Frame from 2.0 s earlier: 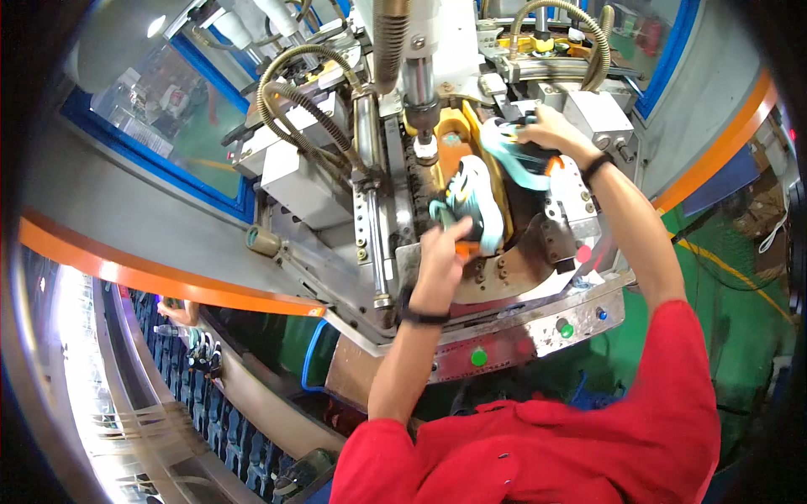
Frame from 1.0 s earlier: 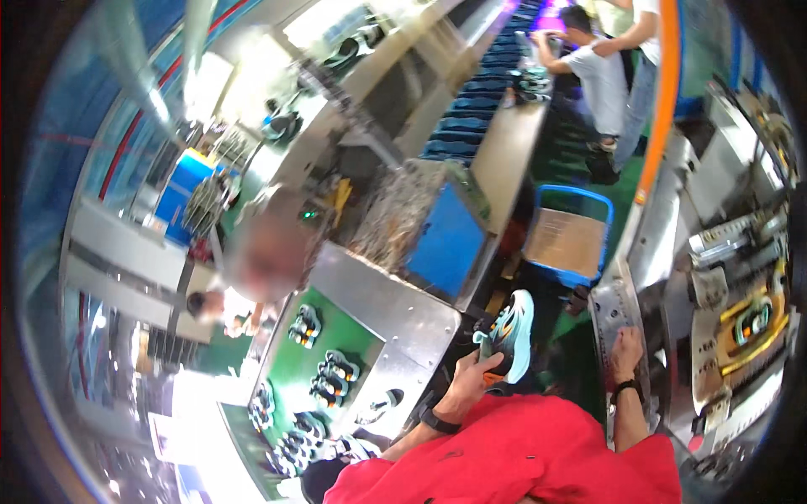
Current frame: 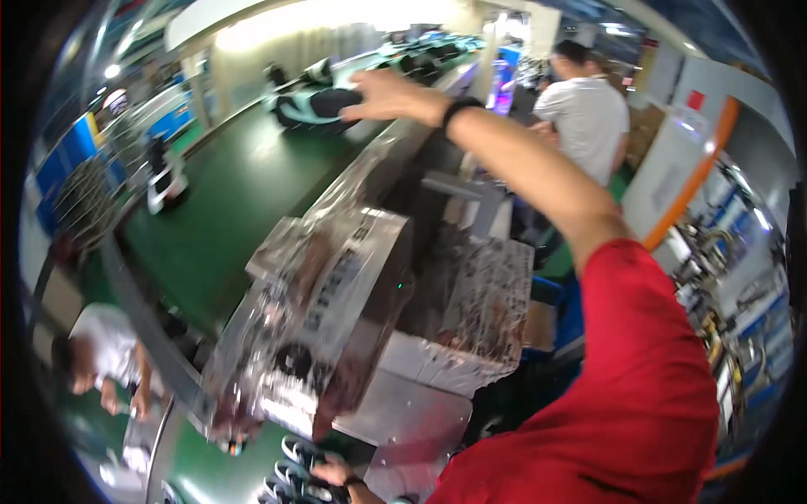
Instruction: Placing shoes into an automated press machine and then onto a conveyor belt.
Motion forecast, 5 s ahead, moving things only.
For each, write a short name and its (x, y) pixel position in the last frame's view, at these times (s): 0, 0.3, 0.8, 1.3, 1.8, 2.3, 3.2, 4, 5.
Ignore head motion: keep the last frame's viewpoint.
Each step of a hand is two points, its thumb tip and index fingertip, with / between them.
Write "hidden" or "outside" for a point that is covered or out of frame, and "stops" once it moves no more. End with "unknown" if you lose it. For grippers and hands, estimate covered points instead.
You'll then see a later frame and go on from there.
black and turquoise sneaker: (318, 108) (338, 95) (489, 140) (693, 346) (709, 434) (708, 463) (707, 373) (704, 376) hidden
black and turquoise sneaker: hidden hidden hidden hidden (722, 413) (700, 380) (642, 373) (548, 444) (239, 384)
left hand: (325, 452)/(308, 453) (329, 445)/(321, 448) (433, 408)/(435, 393) (646, 347)/(655, 353) (699, 409)/(692, 400) (684, 391)/(683, 376) (603, 387)/(600, 380) (520, 450)/(517, 445) (261, 387)/(242, 391)
right hand: (345, 120)/(352, 83) (346, 106)/(367, 90) (512, 167)/(531, 91) (678, 368)/(699, 328) (692, 445)/(694, 446) (696, 479)/(700, 482) (689, 375)/(699, 371) (619, 371)/(619, 368) (216, 123)/(183, 141)

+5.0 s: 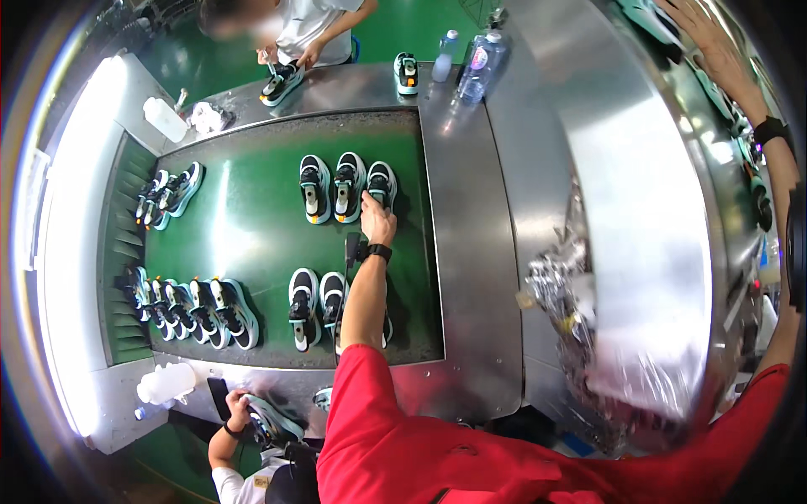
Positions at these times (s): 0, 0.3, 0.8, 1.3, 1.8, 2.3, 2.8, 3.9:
black and turquoise sneaker: (380, 190) (366, 171) (365, 200) stops
black and turquoise sneaker: (656, 25) (671, 36) hidden outside outside outside outside outside
black and turquoise sneaker: hidden hidden hidden hidden outside outside outside (457, 423)
left hand: (388, 209)/(364, 192) (379, 189)/(351, 180) (533, 406)/(532, 408) outside outside outside outside (451, 420)/(445, 409)

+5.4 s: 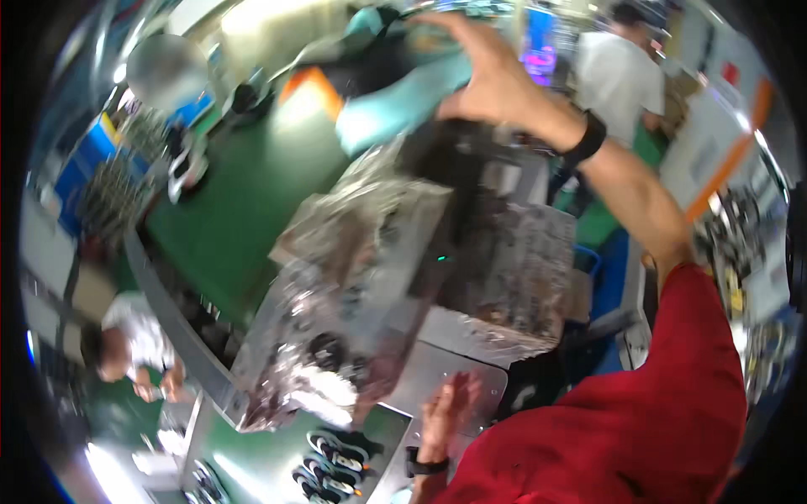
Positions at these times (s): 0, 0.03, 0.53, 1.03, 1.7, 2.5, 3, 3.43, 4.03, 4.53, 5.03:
black and turquoise sneaker: (385, 82) (409, 100) (654, 338) (713, 407) (725, 420) (717, 354) (717, 354) hidden hidden hidden hidden
black and turquoise sneaker: hidden hidden hidden (744, 386) (718, 354) (676, 358) (589, 439) (413, 447) (275, 368) hidden hidden
black and turquoise sneaker: hidden hidden hidden hidden hidden hidden hidden hidden (414, 37) (392, 46) (657, 274)
left hand: (436, 393)/(447, 377) (459, 387)/(475, 367) (619, 327)/(618, 319) (715, 396)/(715, 374) (709, 360)/(708, 354) (633, 384)/(632, 373) (562, 449)/(554, 442) (407, 446)/(402, 444) (288, 365)/(277, 372) (348, 388)/(346, 382) (564, 305)/(603, 284)
right hand: (433, 98)/(426, 20) (450, 117)/(447, 25) (684, 347)/(707, 305) (712, 418)/(716, 414) (730, 422)/(731, 428) (701, 361)/(706, 355) (636, 370)/(636, 365) (632, 205)/(631, 193) (457, 31)/(424, 30) (404, 64)/(372, 44) (690, 181)/(669, 180)

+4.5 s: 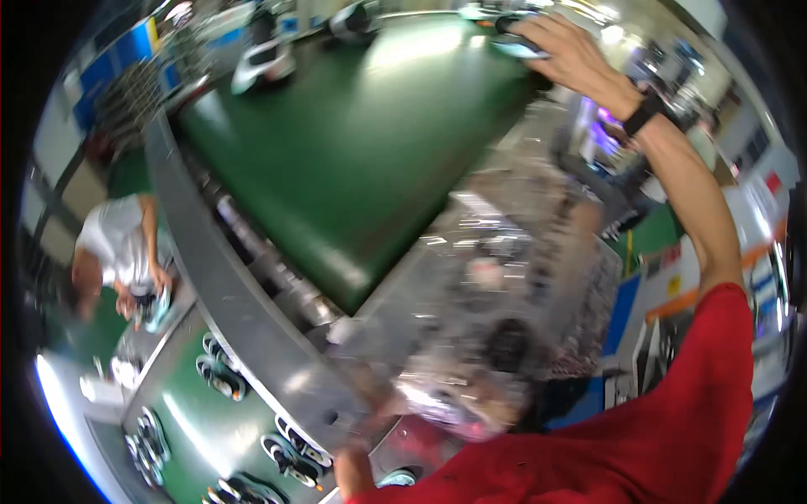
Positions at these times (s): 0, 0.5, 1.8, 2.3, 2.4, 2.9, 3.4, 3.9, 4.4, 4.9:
black and turquoise sneaker: hidden hidden (692, 412) (711, 401) (700, 392) (649, 430) (453, 464) (313, 424) (300, 435) (312, 432)
black and turquoise sneaker: (523, 38) (698, 316) (686, 487) (686, 417) (686, 414) (702, 417) (702, 417) hidden hidden hidden
black and turquoise sneaker: hidden hidden hidden hidden hidden hidden hidden (543, 29) (511, 24) (474, 21)
left hand: (339, 372)/(337, 365) (629, 326)/(644, 318) (678, 417)/(680, 405) (681, 403)/(678, 394) (670, 399)/(666, 387) (609, 440)/(602, 435) (435, 454)/(417, 452) (328, 428)/(306, 437) (332, 435)/(311, 445) (329, 426)/(300, 437)
right hand: (532, 59)/(513, 27) (736, 247)/(719, 242) (680, 494)/(682, 498) (685, 414)/(688, 417) (683, 413)/(689, 416) (619, 420)/(620, 418) (663, 350)/(664, 346) (539, 43)/(509, 9) unknown

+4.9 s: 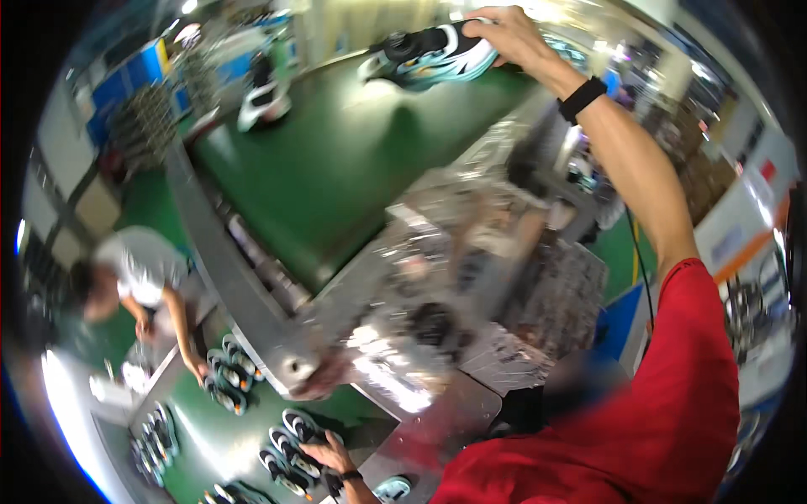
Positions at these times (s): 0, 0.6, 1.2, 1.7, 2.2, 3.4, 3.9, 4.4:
black and turquoise sneaker: hidden hidden (708, 439) (691, 418) (704, 405) (413, 448) (316, 438) (311, 420)
black and turquoise sneaker: (429, 57) (714, 380) (711, 477) (703, 488) (704, 420) (720, 427) hidden hidden
left hand: (327, 433)/(299, 443) (671, 368)/(673, 374) (690, 442)/(687, 432) (683, 425)/(683, 416) (678, 409)/(674, 400) (401, 446)/(389, 443) (339, 439)/(318, 449) (336, 423)/(315, 431)
right hand: (467, 28)/(467, 27) (710, 334)/(704, 320) (685, 484)/(689, 484) (686, 503)/outside (692, 419)/(694, 422) (671, 322)/(675, 313) (375, 61)/(322, 57) (311, 73)/(287, 62)

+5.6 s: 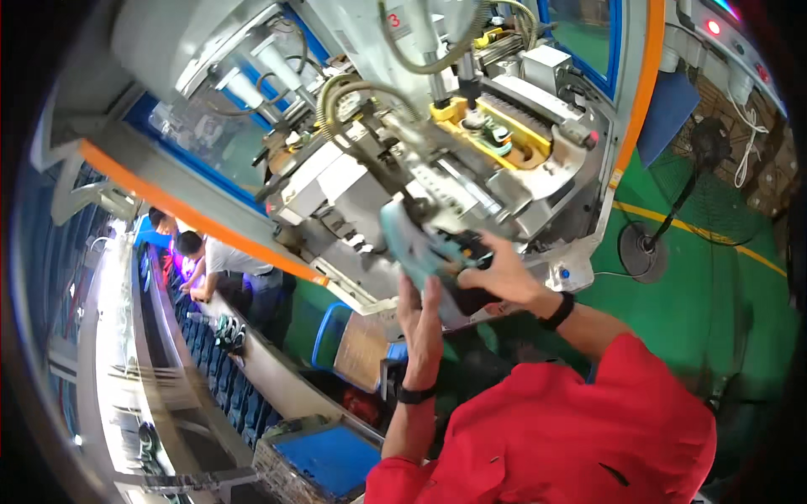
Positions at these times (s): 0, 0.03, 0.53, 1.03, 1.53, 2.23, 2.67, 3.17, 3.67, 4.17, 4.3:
black and turquoise sneaker: (489, 132) (489, 132) (452, 150) (416, 189) (341, 338) (378, 321) (393, 322) (381, 414) outside outside outside
black and turquoise sneaker: (436, 256) (454, 242) (593, 176) (469, 142) (431, 155) (440, 148) (440, 148) (440, 148) hidden hidden hidden
left hand: (429, 280)/(414, 260) (444, 263)/(426, 244) (469, 158)/(445, 161) (414, 229)/(420, 224) (350, 400)/(350, 394) (374, 383)/(376, 376) (387, 380)/(386, 373) (410, 438)/(402, 434) outside outside outside
right hand: (461, 276)/(459, 236) (478, 260)/(478, 221) (604, 190)/(612, 168) (471, 130)/(485, 121) (432, 171)/(430, 150) (434, 265)/(432, 256) (370, 40)/(386, 8) unknown

